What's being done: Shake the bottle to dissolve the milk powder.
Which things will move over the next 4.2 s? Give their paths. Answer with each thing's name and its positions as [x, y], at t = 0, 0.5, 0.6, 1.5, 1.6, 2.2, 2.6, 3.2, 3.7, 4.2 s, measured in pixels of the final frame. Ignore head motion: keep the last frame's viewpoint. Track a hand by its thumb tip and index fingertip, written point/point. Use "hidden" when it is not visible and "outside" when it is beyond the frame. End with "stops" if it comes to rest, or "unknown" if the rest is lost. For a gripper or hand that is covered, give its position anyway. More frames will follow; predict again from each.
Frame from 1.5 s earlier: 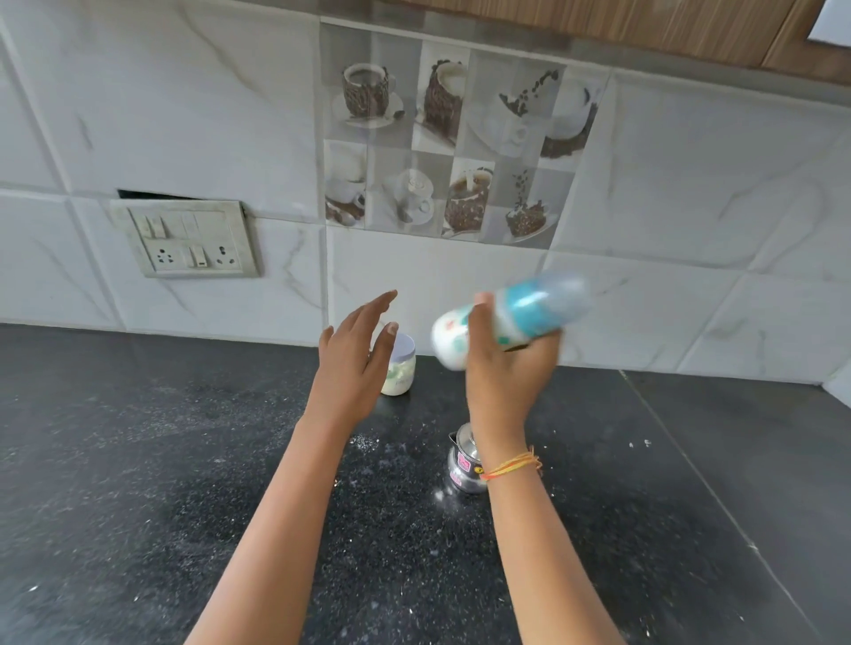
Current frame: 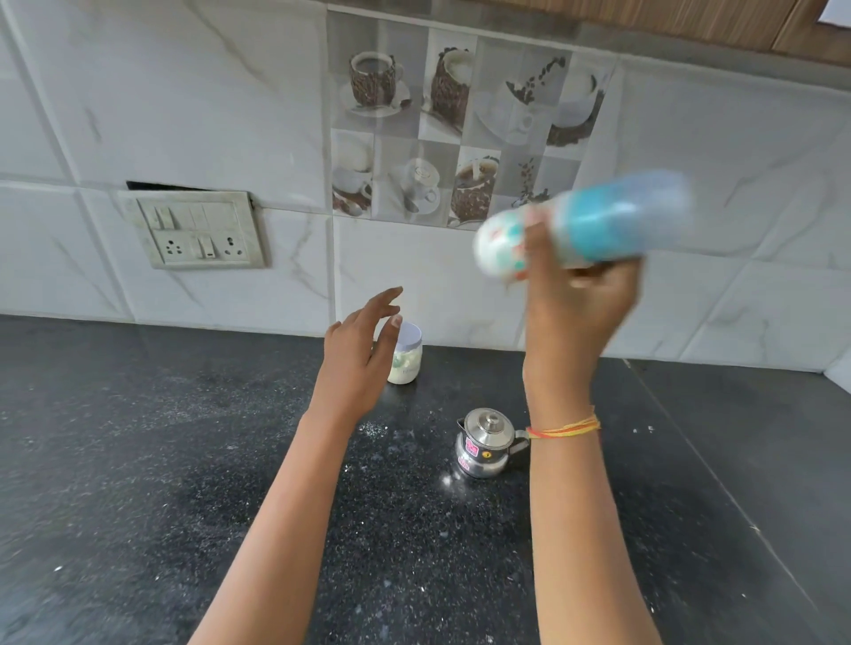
baby bottle with blue collar and clear cap: [578, 227] [520, 281] [513, 318] [549, 291] [531, 296] [519, 299] [495, 319] [464, 278] [470, 263] [457, 302]
left hand: [394, 313]/[401, 287] [401, 322]/[406, 295] [400, 326]/[406, 299] [372, 319]/[385, 296] [374, 319]/[386, 295] [379, 317]/[392, 295] [383, 316]/[397, 296] [430, 286]/[445, 267] [437, 275]/[448, 247] [436, 311]/[440, 290]
right hand: [544, 218]/[590, 214] [478, 275]/[511, 270] [456, 310]/[489, 306] [519, 281]/[544, 275] [500, 287]/[513, 280] [483, 284]/[488, 284] [468, 306]/[473, 309] [448, 260]/[454, 255] [459, 240]/[458, 234] [443, 291]/[449, 282]

